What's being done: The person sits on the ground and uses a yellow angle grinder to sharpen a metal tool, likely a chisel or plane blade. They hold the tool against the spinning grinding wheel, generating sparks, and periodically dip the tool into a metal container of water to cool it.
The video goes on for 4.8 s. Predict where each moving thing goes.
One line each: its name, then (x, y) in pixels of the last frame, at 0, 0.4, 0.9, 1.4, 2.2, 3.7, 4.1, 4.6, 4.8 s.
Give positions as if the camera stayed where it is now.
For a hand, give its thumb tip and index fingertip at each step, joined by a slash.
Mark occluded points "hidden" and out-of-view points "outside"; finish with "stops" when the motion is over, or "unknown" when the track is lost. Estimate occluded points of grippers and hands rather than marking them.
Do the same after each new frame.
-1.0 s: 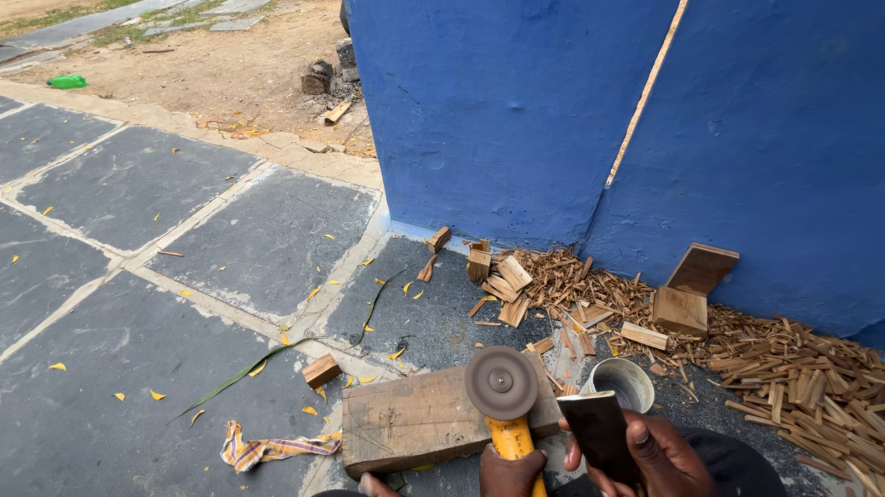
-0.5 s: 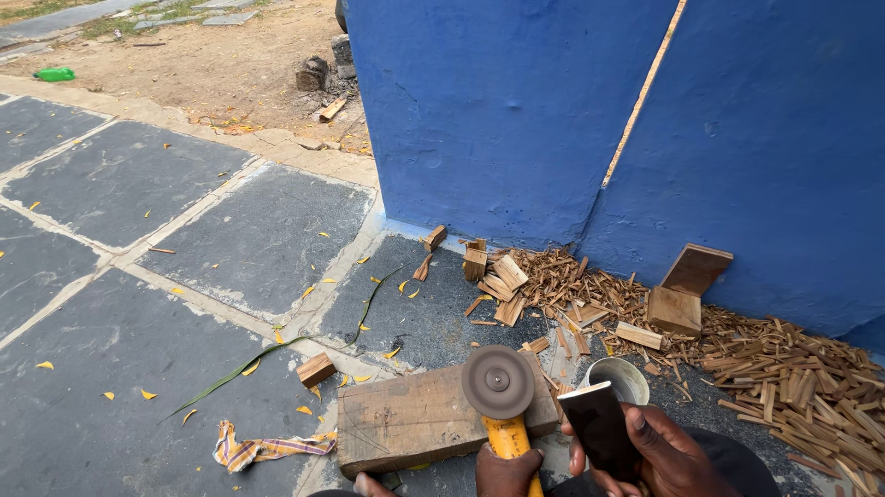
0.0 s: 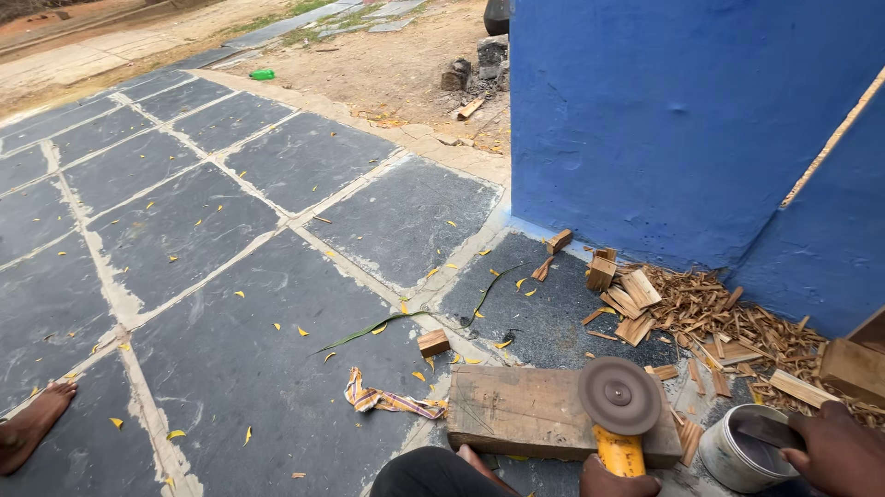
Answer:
yellow angle grinder: (619, 435) (600, 427) (612, 432) (609, 431) (605, 429) (610, 438) stops
wide metal chisel: (774, 435) (802, 447) (846, 467) outside (748, 445) (727, 393) stops
left hand: (617, 453)/(597, 443) (636, 463)/(618, 454) (648, 466)/(625, 460) (647, 467)/(619, 456) stops
right hand: (776, 454)/(787, 430) (743, 431)/(747, 415) (750, 440)/(740, 414) outside/(831, 433) (754, 436)/(700, 396) (656, 409)/(659, 379) stops

